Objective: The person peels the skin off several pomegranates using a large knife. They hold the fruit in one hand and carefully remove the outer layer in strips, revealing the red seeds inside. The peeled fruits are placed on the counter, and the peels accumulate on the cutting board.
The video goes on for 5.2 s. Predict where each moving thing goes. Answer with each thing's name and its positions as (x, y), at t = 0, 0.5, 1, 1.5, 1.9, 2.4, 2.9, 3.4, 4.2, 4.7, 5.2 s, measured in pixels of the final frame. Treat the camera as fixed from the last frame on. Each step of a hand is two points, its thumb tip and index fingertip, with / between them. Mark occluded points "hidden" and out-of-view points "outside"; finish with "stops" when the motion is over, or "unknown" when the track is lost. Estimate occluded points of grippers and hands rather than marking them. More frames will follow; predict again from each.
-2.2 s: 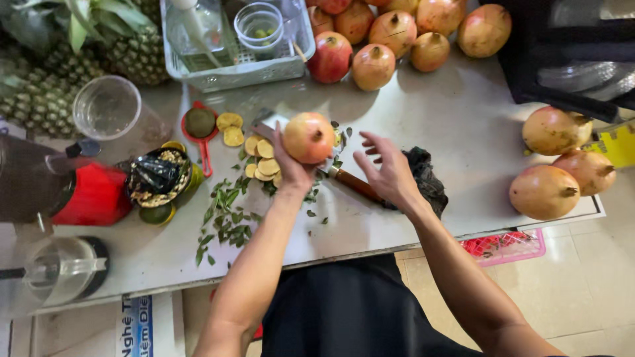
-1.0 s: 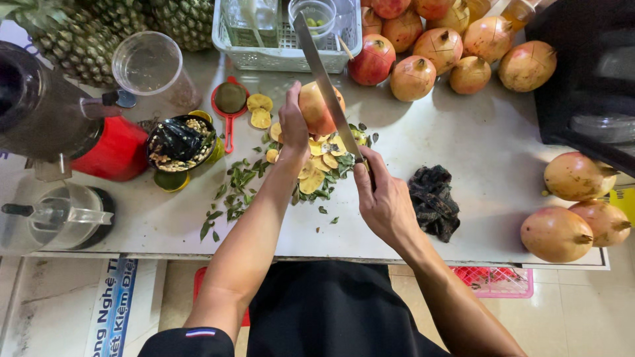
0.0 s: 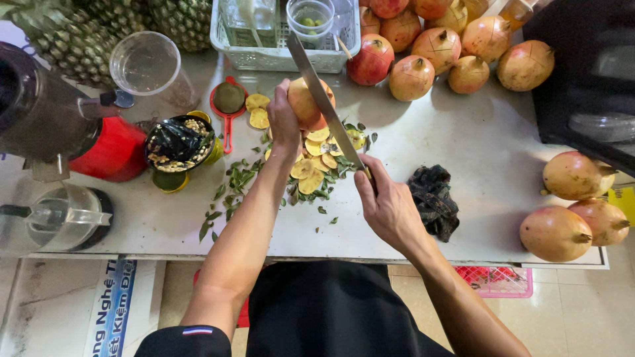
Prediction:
large knife with wooden handle: (333, 119) (355, 128) (338, 115) (334, 106) (361, 153) (338, 117) (334, 115) (342, 148) (334, 117) (330, 101) (357, 140)
small pinkish pomegranate: (311, 103) (283, 71) (313, 97) (313, 103) (283, 71) (301, 94) (309, 97) (281, 81) (305, 94) (312, 100) (281, 68)
left hand: (283, 80)/(299, 94) (242, 56)/(282, 60) (285, 71)/(315, 88) (288, 74)/(313, 93) (251, 48)/(284, 61) (268, 70)/(304, 83) (281, 76)/(317, 85) (249, 63)/(283, 67) (275, 76)/(316, 91) (282, 83)/(309, 94) (243, 61)/(288, 65)
right hand: (358, 174)/(359, 155) (382, 187)/(382, 166) (363, 169)/(363, 148) (361, 163)/(361, 143) (387, 201)/(386, 182) (366, 172)/(366, 151) (361, 169)/(361, 149) (372, 197)/(371, 177) (361, 171)/(361, 152) (358, 157)/(359, 138) (387, 194)/(384, 174)

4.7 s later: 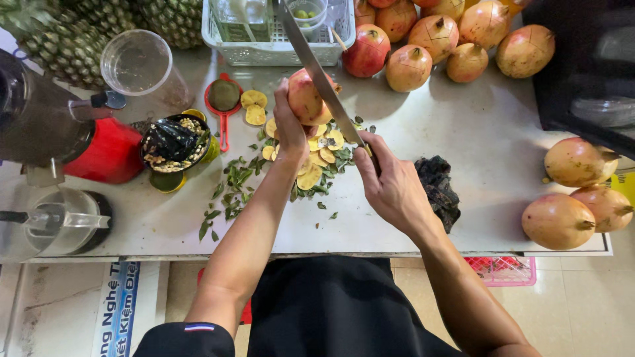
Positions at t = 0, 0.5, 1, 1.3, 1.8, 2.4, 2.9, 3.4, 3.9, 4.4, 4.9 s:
large knife with wooden handle: (329, 96) (358, 136) (340, 110) (335, 111) (333, 118) (344, 139) (335, 143) stops
small pinkish pomegranate: (312, 96) (279, 64) (301, 89) (308, 93) (297, 91) (252, 74) (376, 98) (520, 100) (509, 75) (502, 87) (502, 87)
large yellow-orange pomegranate: (557, 221) (557, 221) (557, 221) (557, 221) (557, 221) (557, 221) (557, 221) (557, 221) (557, 221) (557, 221) (538, 203)
left hand: (280, 80)/(308, 90) (240, 58)/(286, 61) (271, 65)/(308, 77) (281, 67)/(319, 91) (272, 66)/(306, 84) (214, 64)/(251, 63) (356, 71)/(383, 78) (433, 68)/(464, 78) (423, 98)/(431, 85) (407, 120)/(423, 112) (299, 117)/(308, 95)
right hand: (359, 153)/(359, 133) (389, 190)/(386, 170) (369, 168)/(369, 148) (363, 168)/(363, 147) (363, 171)/(364, 153) (360, 181)/(371, 147) (387, 152)/(416, 113) (503, 111)/(546, 91) (486, 84)/(544, 64) (529, 150)/(560, 139) (508, 204)/(578, 195)

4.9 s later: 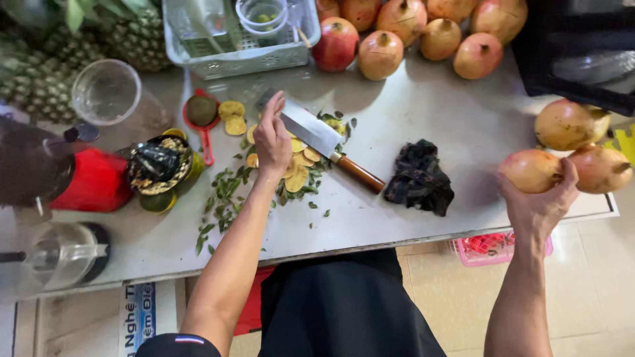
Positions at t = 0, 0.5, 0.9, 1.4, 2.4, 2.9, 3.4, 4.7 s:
large knife with wooden handle: (322, 140) (322, 140) (316, 136) (313, 108) (298, 108) (327, 121) (306, 108) (313, 116)
large yellow-orange pomegranate: (531, 173) (304, 130) (256, 135) (266, 122) (283, 108) (254, 86) (279, 100) (271, 97)
left hand: (273, 120)/(278, 97) (258, 132)/(292, 119) (207, 134)/(246, 118) (217, 117)/(248, 105) (240, 100)/(251, 87) (201, 91)/(240, 78) (231, 85)/(272, 86) (220, 89)/(268, 90)
right hand: (497, 178)/(567, 159) (287, 169)/(317, 96) (327, 179)/(337, 160) (327, 171)/(329, 139) (318, 173)/(318, 152) (349, 187)/(347, 165) (324, 173)/(324, 150) (336, 181)/(336, 158)

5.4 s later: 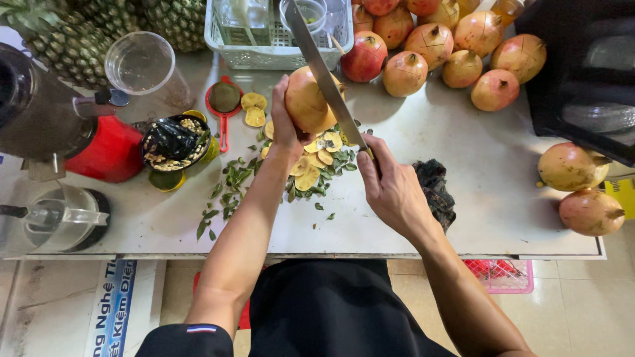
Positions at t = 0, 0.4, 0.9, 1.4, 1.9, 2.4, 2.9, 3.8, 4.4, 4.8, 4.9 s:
large knife with wooden handle: (332, 96) (360, 154) (343, 115) (340, 104) (355, 154) (356, 123) (342, 119) (355, 152) (345, 142) stops
large yellow-orange pomegranate: (314, 99) (279, 68) (301, 87) (315, 96) (286, 76) (294, 78) (312, 94) (259, 70) (321, 88) (451, 132) (478, 137)
left hand: (279, 76)/(310, 87) (234, 57)/(282, 62) (265, 68)/(304, 76) (286, 74)/(314, 88) (251, 53)/(292, 72) (250, 67)/(305, 76) (276, 74)/(318, 89) (218, 61)/(267, 75) (288, 72)/(326, 90) (441, 102)/(471, 121) (472, 104)/(494, 132)
right hand: (362, 155)/(362, 135) (388, 203)/(386, 183) (373, 175)/(371, 154) (368, 162)/(369, 142) (383, 201)/(382, 180) (384, 183)/(382, 163) (367, 173)/(369, 153) (380, 197)/(378, 176) (355, 173)/(367, 142) (444, 155)/(514, 116) (465, 149)/(537, 120)

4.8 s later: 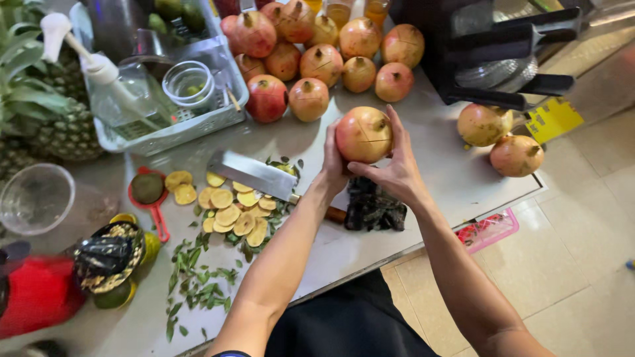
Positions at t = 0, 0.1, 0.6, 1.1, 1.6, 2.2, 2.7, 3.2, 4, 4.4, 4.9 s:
large knife with wooden handle: (280, 187) (280, 187) (280, 187) (280, 187) (280, 187) (278, 182) (248, 164) (238, 170) (279, 199) (244, 165) (244, 167)
large yellow-orange pomegranate: (363, 135) (389, 129) (434, 92) stops
speckled orange pomegranate: (516, 156) (516, 156) (516, 156) (513, 149) (449, 157) (211, 184) (221, 181) (228, 170) (186, 159) (201, 158) (216, 161)
left hand: (335, 119)/(370, 123) (362, 109)/(395, 123) (389, 116)/(398, 126) (437, 125)/(444, 138) (415, 139)/(424, 145) (161, 189)/(194, 174) (172, 184)/(203, 171) (178, 169)/(210, 162) (135, 165)/(180, 152) (147, 165)/(189, 151) (166, 162)/(200, 159)
right hand: (354, 168)/(395, 110) (371, 153)/(417, 104) (415, 95)/(468, 76) (496, 145)/(566, 131) (434, 160)/(481, 138) (300, 216)/(294, 185) (282, 231)/(277, 200) (263, 230)/(259, 205) (307, 250)/(300, 223) (278, 227)/(273, 204) (275, 226)/(272, 204)

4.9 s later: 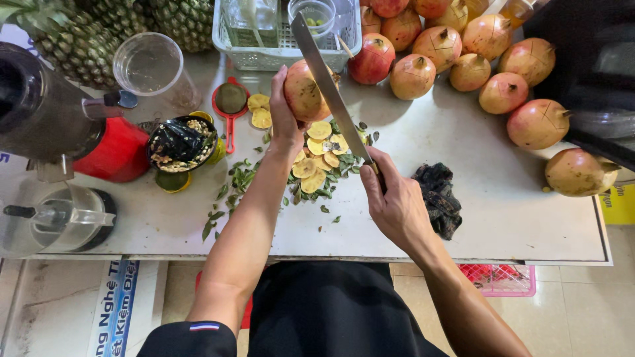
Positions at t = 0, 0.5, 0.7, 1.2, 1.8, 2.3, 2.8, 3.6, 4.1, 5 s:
large knife with wooden handle: (337, 107) (336, 111) (346, 150) (350, 114) (339, 111) (344, 130) (362, 127) (342, 110) (348, 136) (340, 114)
speckled orange pomegranate: (310, 91) (302, 89) (277, 72) (298, 77) (309, 90) (291, 79) (292, 66) (314, 90) (295, 80) (307, 90)
left hand: (279, 67)/(307, 79) (272, 69)/(294, 73) (243, 53)/(266, 54) (261, 64)/(304, 73) (281, 67)/(312, 89) (261, 55)/(290, 74) (250, 59)/(300, 67) (286, 65)/(322, 89) (265, 54)/(301, 76) (279, 66)/(316, 87)
right hand: (364, 168)/(365, 147) (363, 168)/(364, 149) (373, 199)/(373, 177) (378, 174)/(378, 153) (366, 168)/(368, 148) (372, 184)/(373, 164) (392, 187)/(390, 166) (368, 167)/(369, 145) (377, 188)/(378, 167) (369, 172)/(369, 150)

